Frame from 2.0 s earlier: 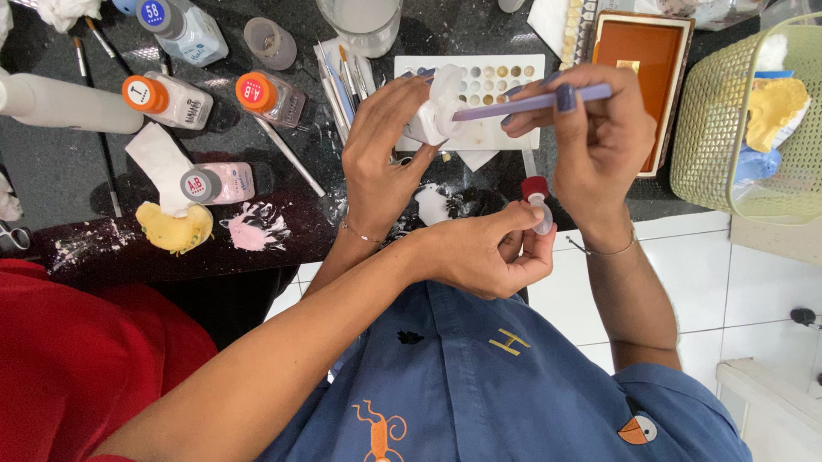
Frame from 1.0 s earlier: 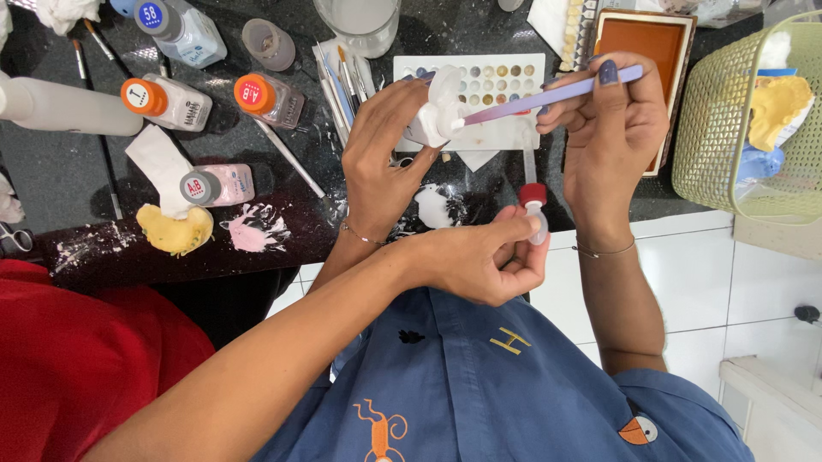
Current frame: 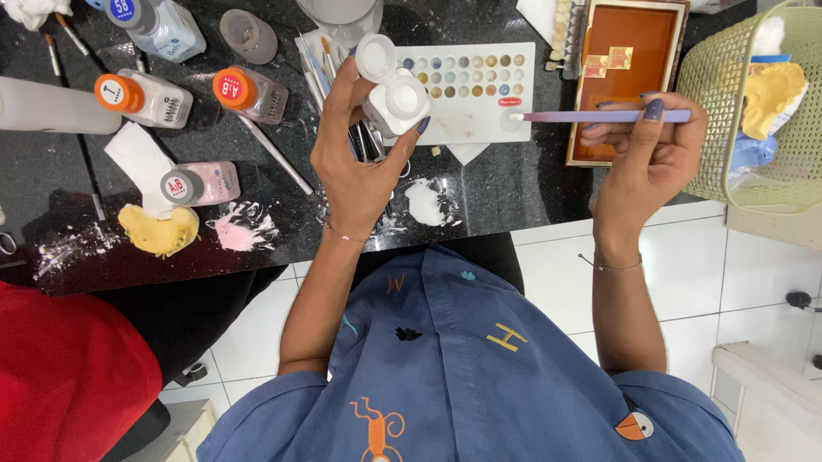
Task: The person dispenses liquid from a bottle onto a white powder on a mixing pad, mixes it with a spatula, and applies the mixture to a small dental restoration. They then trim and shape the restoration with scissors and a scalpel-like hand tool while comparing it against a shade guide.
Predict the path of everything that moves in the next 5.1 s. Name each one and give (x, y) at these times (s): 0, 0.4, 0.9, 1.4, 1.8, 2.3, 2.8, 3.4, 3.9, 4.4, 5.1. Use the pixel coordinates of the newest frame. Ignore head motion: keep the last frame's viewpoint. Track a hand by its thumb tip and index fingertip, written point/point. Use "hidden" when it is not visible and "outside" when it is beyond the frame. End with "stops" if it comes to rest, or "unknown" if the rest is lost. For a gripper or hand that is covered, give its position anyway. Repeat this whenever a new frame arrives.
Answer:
purple mixing spatula: (601, 115) (588, 130) (565, 148) (554, 142) (546, 138) (548, 142) (546, 142) (548, 143) (551, 138) (546, 137) (536, 147)
white flip-top powder jar: (398, 104) (399, 104) (399, 105) (457, 64) (477, 5) (468, 6) (456, 8) stops
left hand: (418, 124)/(353, 60) (417, 124)/(354, 59) (419, 125)/(351, 63) (460, 89)/(451, 29) (479, 18)/outside unknown
right hand: (656, 109)/(644, 107) (626, 136)/(628, 132) (590, 160)/(593, 151) (575, 161)/(585, 161) (574, 168)/(565, 142) (581, 178)/(568, 150) (581, 174)/(566, 150) (582, 173)/(569, 148) (586, 168)/(573, 146) (583, 168)/(568, 144) (575, 175)/(559, 149)

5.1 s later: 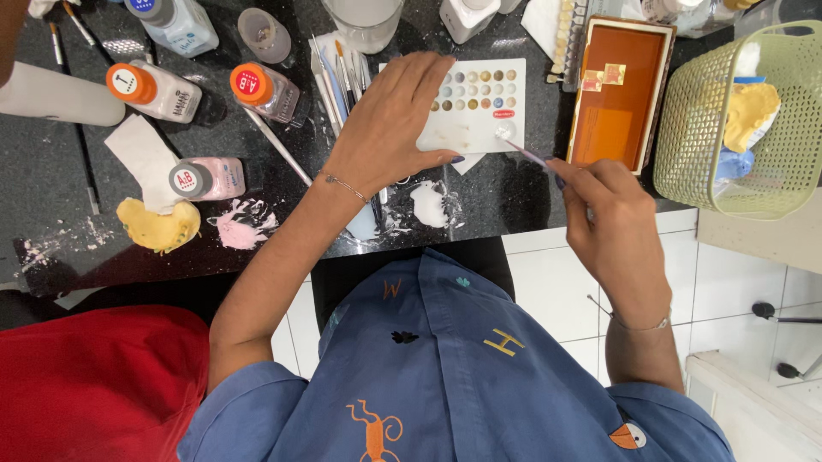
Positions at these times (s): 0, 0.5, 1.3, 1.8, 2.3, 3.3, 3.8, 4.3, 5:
left hand: (451, 157)/(447, 57) (437, 112)/(437, 44) (384, 81)/(401, 52) (387, 77)/(402, 52) (457, 151)/(484, 137) (476, 148)/(485, 140) (479, 149)/(486, 128) (473, 142)/(483, 124) (484, 156)/(474, 144)

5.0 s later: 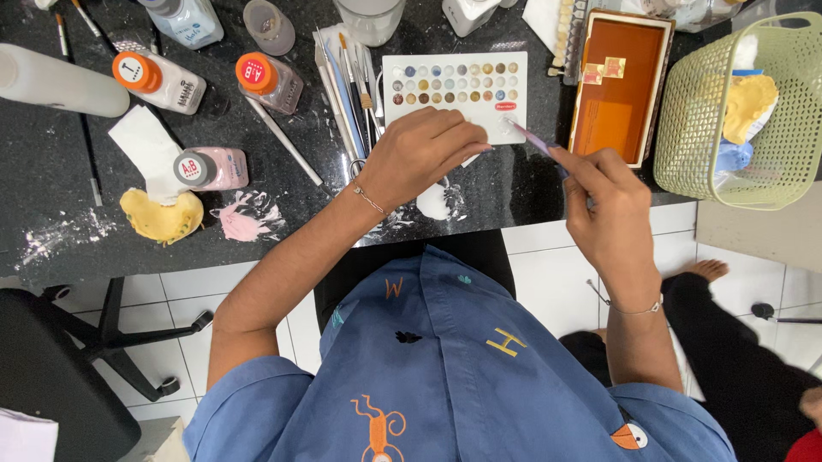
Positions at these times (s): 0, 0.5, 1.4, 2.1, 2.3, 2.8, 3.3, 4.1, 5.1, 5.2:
left hand: (485, 150)/(475, 139) (483, 141)/(457, 137) (475, 133)/(455, 133) (480, 143)/(463, 125) (482, 156)/(482, 101) (473, 163)/(487, 72) (450, 147)/(457, 49) stops

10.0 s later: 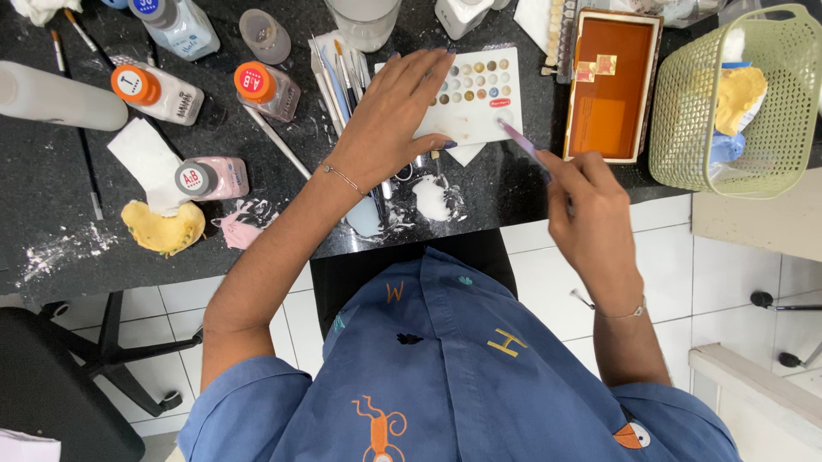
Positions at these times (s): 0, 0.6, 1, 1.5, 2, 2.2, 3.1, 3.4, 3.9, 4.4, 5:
left hand: (446, 146)/(448, 52) (443, 159)/(444, 58) (438, 164)/(441, 68) (434, 172)/(441, 79) (432, 176)/(439, 98) (427, 176)/(439, 97) (429, 172)/(440, 84) (430, 170)/(443, 80) (430, 168)/(443, 76) stops
right hand: (555, 181)/(542, 151) (561, 183)/(547, 154) (564, 184)/(548, 153) (561, 187)/(545, 157) (554, 171)/(538, 153) (556, 171)/(521, 148) (561, 185)/(534, 153) (559, 182)/(534, 153) (557, 176)/(533, 146) (559, 177)/(532, 146) (561, 170)/(534, 139)

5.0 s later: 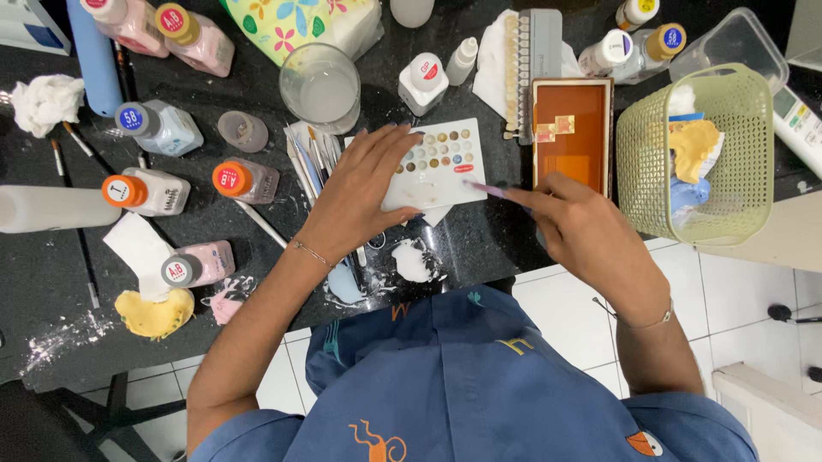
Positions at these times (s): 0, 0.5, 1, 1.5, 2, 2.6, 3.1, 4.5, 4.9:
purple mixing spatula: (495, 191) (499, 196) (499, 194) (501, 192) (497, 200) (492, 202) (497, 202) (513, 196) (512, 203)
right hand: (538, 217)/(509, 190) (540, 223)/(511, 195) (539, 222)/(510, 195) (544, 228)/(510, 194) (543, 227)/(512, 202) (548, 232)/(509, 201) (544, 230)/(512, 200) (558, 219)/(529, 187) (549, 235)/(527, 204)

